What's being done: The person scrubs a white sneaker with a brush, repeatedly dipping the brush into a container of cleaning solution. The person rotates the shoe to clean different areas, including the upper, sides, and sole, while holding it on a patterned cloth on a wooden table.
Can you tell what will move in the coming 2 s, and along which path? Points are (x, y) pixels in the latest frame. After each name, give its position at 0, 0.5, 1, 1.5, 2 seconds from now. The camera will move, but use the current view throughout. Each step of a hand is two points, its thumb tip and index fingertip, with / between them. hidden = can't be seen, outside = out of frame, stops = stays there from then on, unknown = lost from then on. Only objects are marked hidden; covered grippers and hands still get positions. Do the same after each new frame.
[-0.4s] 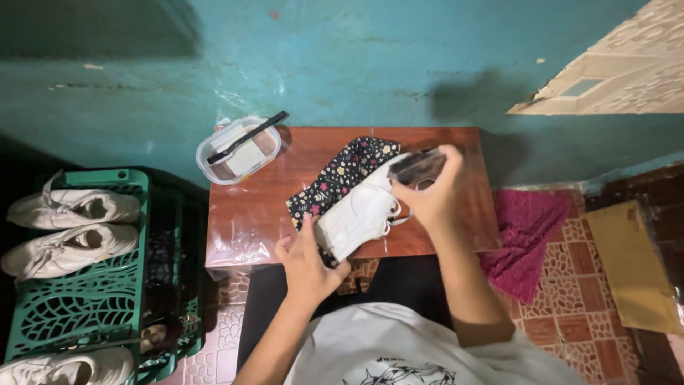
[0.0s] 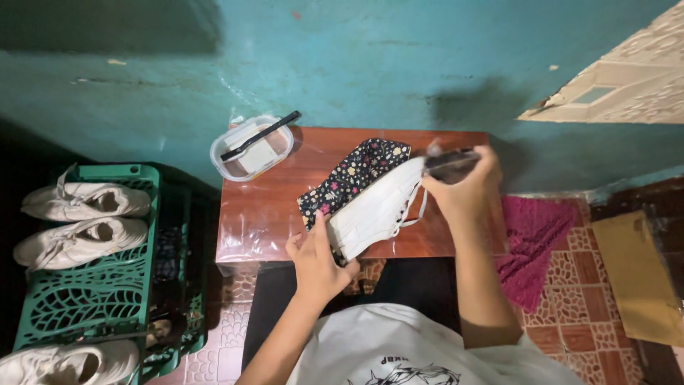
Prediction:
black scrub brush: (451, 165) (401, 184) (388, 198) (375, 220) (404, 202)
left hand: (347, 257)/(317, 213) (348, 257)/(319, 215) (350, 257)/(324, 221) (352, 260)/(329, 227) (357, 258)/(339, 231)
right hand: (427, 186)/(479, 154) (382, 199)/(421, 164) (371, 215)/(405, 179) (356, 239)/(385, 203) (378, 223)/(417, 190)

